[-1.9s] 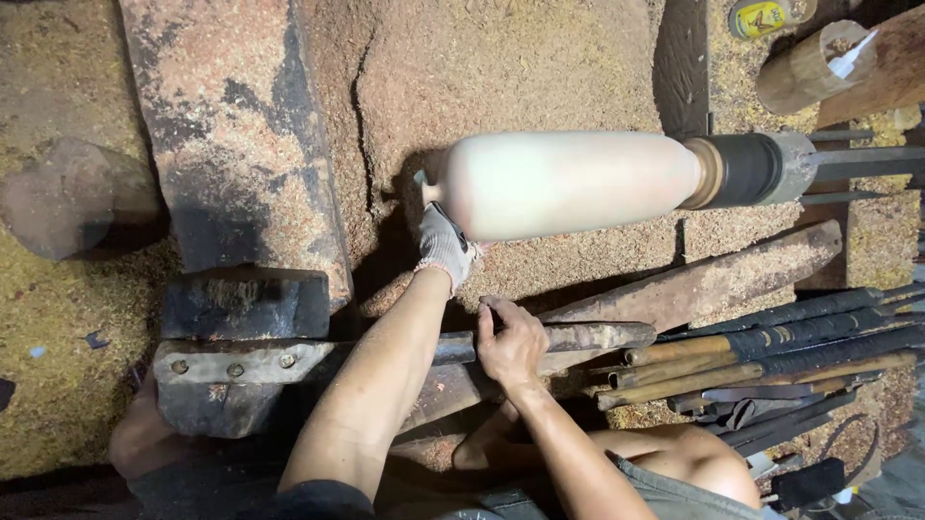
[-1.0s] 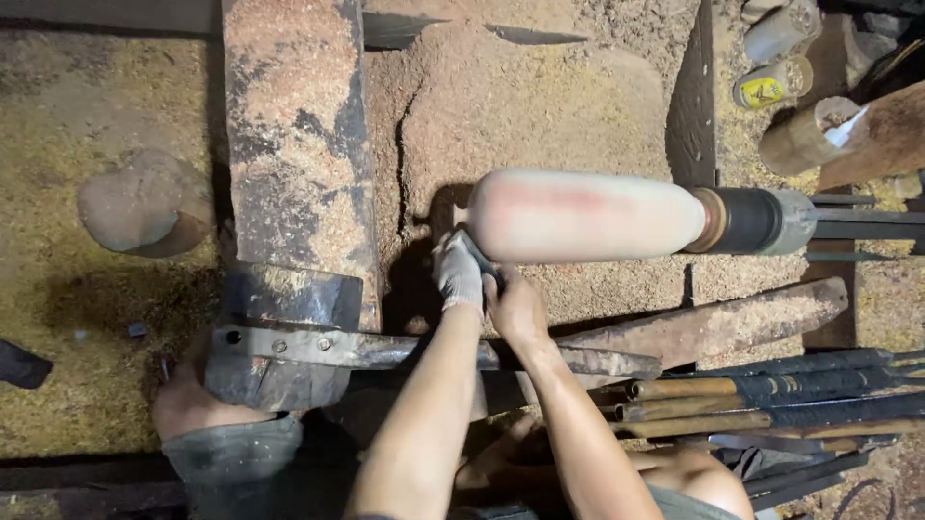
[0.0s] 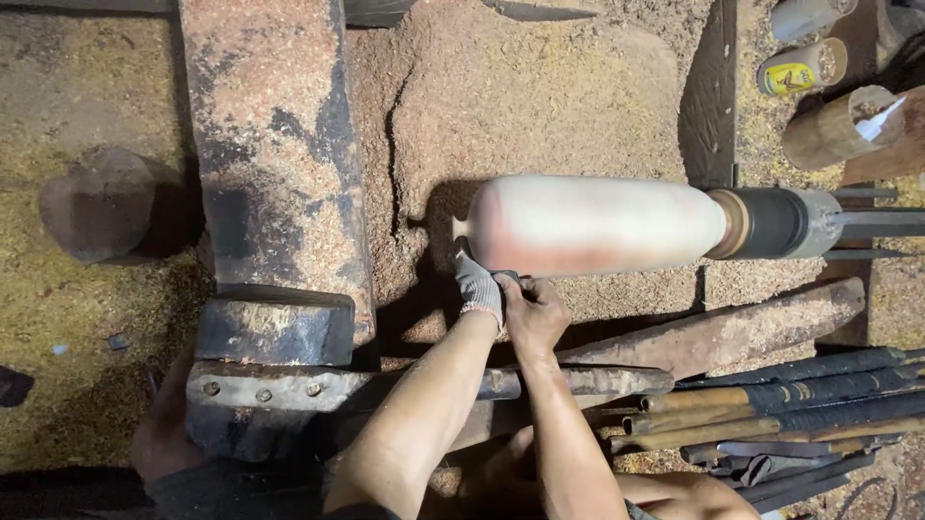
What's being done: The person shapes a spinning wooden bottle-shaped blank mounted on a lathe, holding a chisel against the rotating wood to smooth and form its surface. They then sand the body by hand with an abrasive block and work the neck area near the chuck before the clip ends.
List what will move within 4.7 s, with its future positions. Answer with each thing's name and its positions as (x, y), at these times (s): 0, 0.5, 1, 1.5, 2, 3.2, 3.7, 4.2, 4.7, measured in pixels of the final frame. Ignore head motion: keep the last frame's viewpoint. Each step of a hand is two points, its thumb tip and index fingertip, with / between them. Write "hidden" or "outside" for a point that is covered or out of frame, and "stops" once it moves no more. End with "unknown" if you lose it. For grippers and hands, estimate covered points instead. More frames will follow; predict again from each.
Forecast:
dark gray folded sandpaper: (491, 270) (498, 271) (469, 262) (464, 248) (468, 253) (463, 249) (469, 255) (461, 203) (465, 198)
left hand: (460, 240)/(488, 247) (458, 230)/(496, 237) (452, 232)/(464, 240) (449, 223)/(447, 248) (447, 228)/(450, 245) (441, 229)/(449, 249) (443, 218)/(444, 242) (464, 204)/(450, 213) (468, 217)/(454, 213)
right hand: (499, 276)/(522, 279) (502, 276)/(518, 292) (468, 294)/(485, 294) (459, 269)/(467, 268) (462, 274)/(465, 283) (462, 270)/(467, 271) (466, 275)/(465, 300) (462, 272)/(438, 289) (456, 277)/(439, 286)

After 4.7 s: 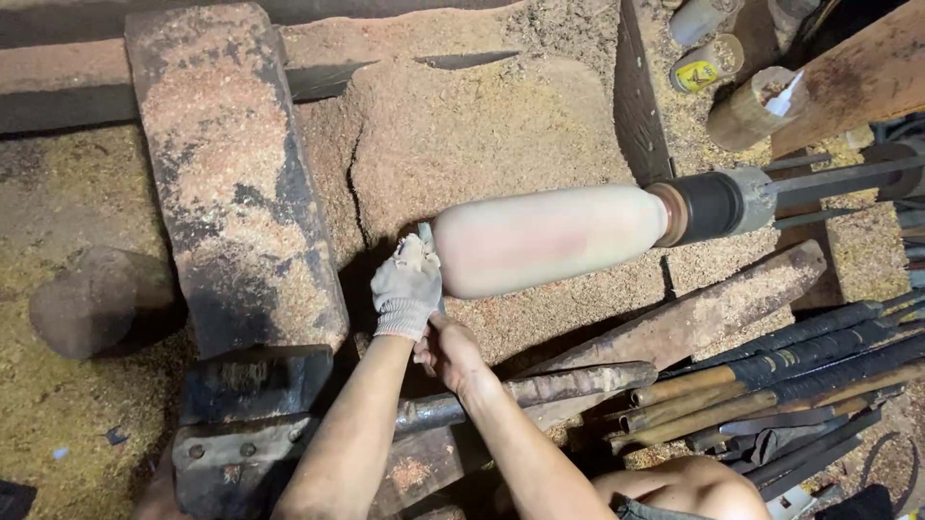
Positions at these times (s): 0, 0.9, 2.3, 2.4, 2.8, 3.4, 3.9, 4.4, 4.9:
dark gray folded sandpaper: (426, 237) (551, 259) (598, 253) (591, 253) (539, 261) (463, 277) (525, 253) (597, 241) (615, 244)
left hand: (431, 254)/(419, 252) (549, 213)/(529, 184) (614, 205)/(605, 198) (605, 213)/(599, 202) (548, 214)/(539, 203) (469, 238)/(467, 208) (534, 226)/(536, 201) (601, 219)/(602, 189) (625, 219)/(623, 198)
right hand: (435, 311)/(421, 323) (530, 279)/(571, 254) (609, 245)/(629, 191) (603, 245)/(621, 188) (544, 261)/(558, 190) (467, 271)/(475, 198) (527, 256)/(545, 185) (608, 243)/(621, 175) (622, 246)/(637, 184)

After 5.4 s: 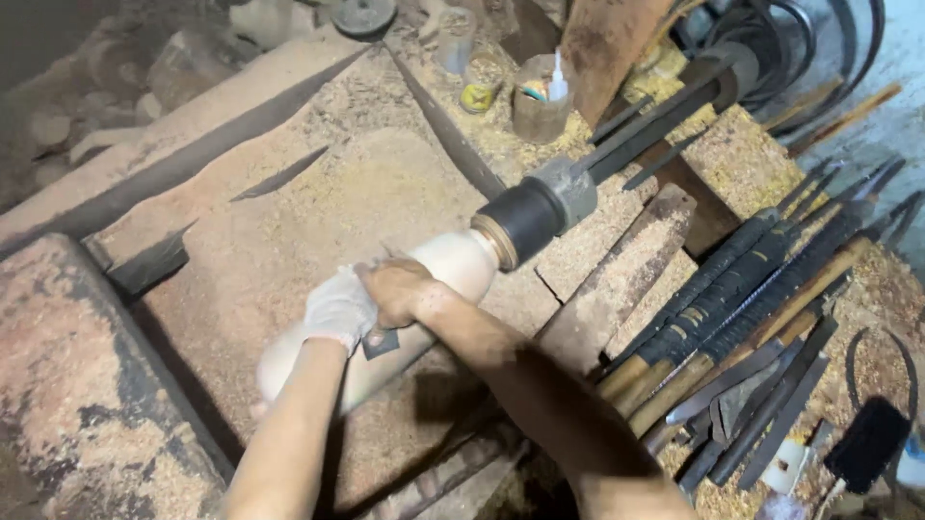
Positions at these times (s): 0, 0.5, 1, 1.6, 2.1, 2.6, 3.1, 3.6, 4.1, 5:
dark gray folded sandpaper: (380, 341) (306, 409) (414, 315) (436, 300) (376, 346) (483, 307) (476, 301) (479, 302) (457, 299) (475, 302)
left hand: (381, 298)/(368, 286) (305, 357)/(287, 340) (412, 272)/(402, 256) (435, 258)/(426, 244) (360, 289)/(340, 284) (470, 319)/(478, 282) (465, 301)/(460, 288) (477, 323)/(467, 292) (436, 327)/(447, 291) (464, 309)/(462, 289)
right hand: (379, 343)/(364, 273) (302, 397)/(277, 335) (414, 315)/(404, 245) (439, 301)/(429, 229) (382, 387)/(402, 313) (482, 322)/(479, 313) (482, 320)/(477, 301) (483, 315)/(479, 301) (472, 322)/(475, 299) (481, 312)/(474, 299)

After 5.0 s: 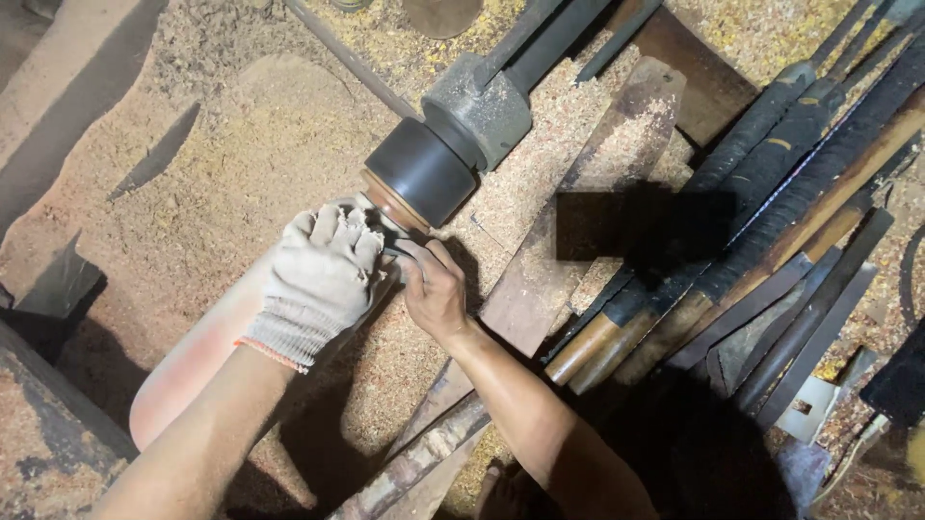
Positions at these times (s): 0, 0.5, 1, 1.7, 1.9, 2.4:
dark gray folded sandpaper: (392, 247) (396, 257) (413, 236) (410, 236) (396, 234) (362, 229)
left hand: (370, 263)/(365, 238) (359, 263)/(357, 248) (370, 218)/(358, 205) (382, 203)/(361, 193) (362, 214)/(351, 205) (320, 236)/(317, 222)
right hand: (405, 256)/(399, 238) (408, 260)/(397, 246) (408, 242)/(412, 235) (411, 240)/(410, 243) (402, 246)/(410, 242) (382, 261)/(380, 231)

